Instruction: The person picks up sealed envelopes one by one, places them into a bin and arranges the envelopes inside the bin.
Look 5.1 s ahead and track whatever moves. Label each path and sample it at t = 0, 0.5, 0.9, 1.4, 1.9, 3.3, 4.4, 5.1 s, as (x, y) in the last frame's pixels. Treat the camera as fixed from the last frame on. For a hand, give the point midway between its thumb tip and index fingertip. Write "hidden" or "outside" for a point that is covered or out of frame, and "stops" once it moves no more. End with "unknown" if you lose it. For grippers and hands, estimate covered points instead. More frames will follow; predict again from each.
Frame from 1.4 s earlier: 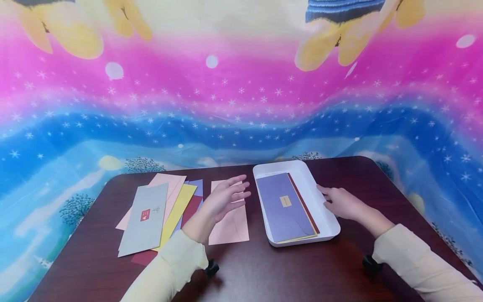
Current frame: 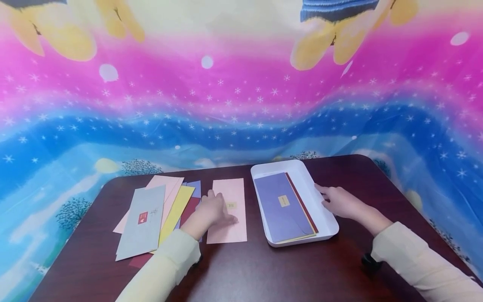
left hand: (230, 212) (227, 206) (228, 208) (227, 211) (221, 204) (215, 199) (220, 200) (217, 193)

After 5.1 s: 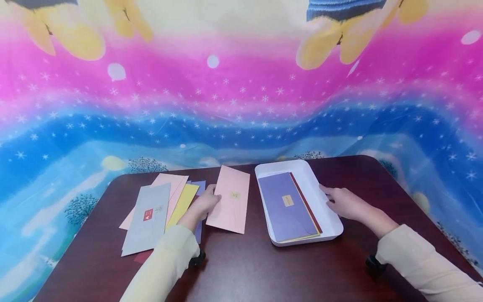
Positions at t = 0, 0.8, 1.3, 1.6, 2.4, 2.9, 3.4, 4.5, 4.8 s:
pink envelope with gold seal: (231, 198) (232, 195) (247, 191) (258, 192) (277, 195) (284, 199) (285, 200) (286, 204) (286, 204)
left hand: (221, 192) (220, 194) (236, 191) (246, 191) (263, 194) (274, 196) (276, 192) (253, 186) (242, 186)

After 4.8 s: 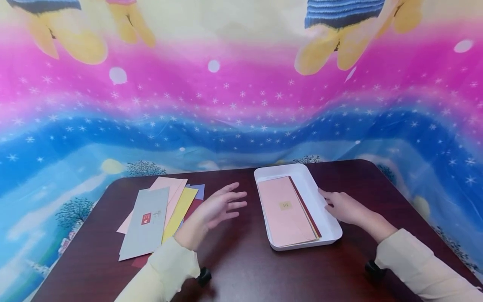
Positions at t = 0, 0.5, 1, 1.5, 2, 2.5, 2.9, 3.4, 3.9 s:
gray envelope with red seal: (146, 221) (146, 221) (146, 221) (146, 221) (146, 220) (147, 220) (151, 220) (156, 217) (162, 210)
left hand: (241, 189) (213, 191) (172, 196) (152, 209) (140, 226) (141, 227) (143, 225) (145, 218) (146, 204)

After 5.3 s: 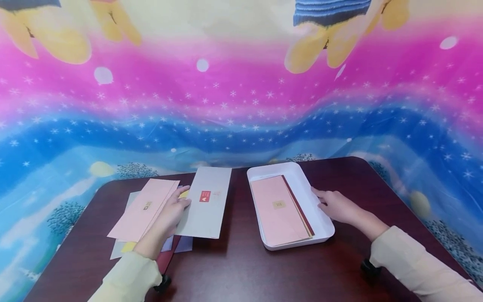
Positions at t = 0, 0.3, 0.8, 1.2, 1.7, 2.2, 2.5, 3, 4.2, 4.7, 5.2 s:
gray envelope with red seal: (205, 200) (216, 196) (238, 193) (251, 191) (272, 198) (278, 204) (279, 204) (277, 209) stops
left hand: (191, 193) (202, 192) (222, 191) (235, 192) (256, 198) (263, 202) (262, 199) (245, 192) (202, 195) (187, 205) (159, 201)

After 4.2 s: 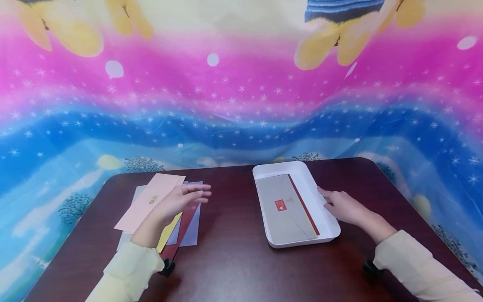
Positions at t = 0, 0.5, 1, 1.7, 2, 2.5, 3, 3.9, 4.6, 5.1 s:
pink envelope with gold seal: (147, 200) (147, 200) (147, 200) (150, 201) (150, 201) (152, 204) (153, 203) (160, 204) (164, 205) (175, 202)
left hand: (209, 191) (193, 200) (165, 195) (143, 214) (143, 219) (143, 220) (138, 214) (137, 199) (145, 200) (156, 197)

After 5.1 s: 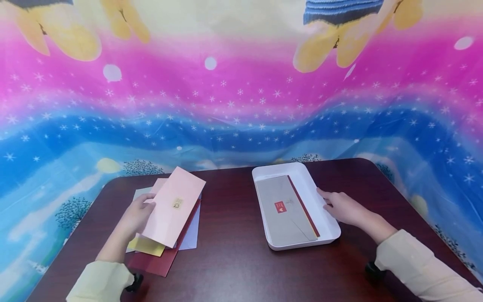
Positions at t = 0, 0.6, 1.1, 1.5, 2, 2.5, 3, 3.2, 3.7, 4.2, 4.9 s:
pink envelope with gold seal: (174, 206) (192, 203) (207, 204) (218, 205) (237, 205) (254, 200) (268, 202) (271, 202) (279, 203) (283, 204) (283, 205)
left hand: (156, 200) (175, 198) (191, 201) (204, 203) (223, 203) (240, 203) (252, 206) (255, 206) (264, 205) (269, 205) (261, 203)

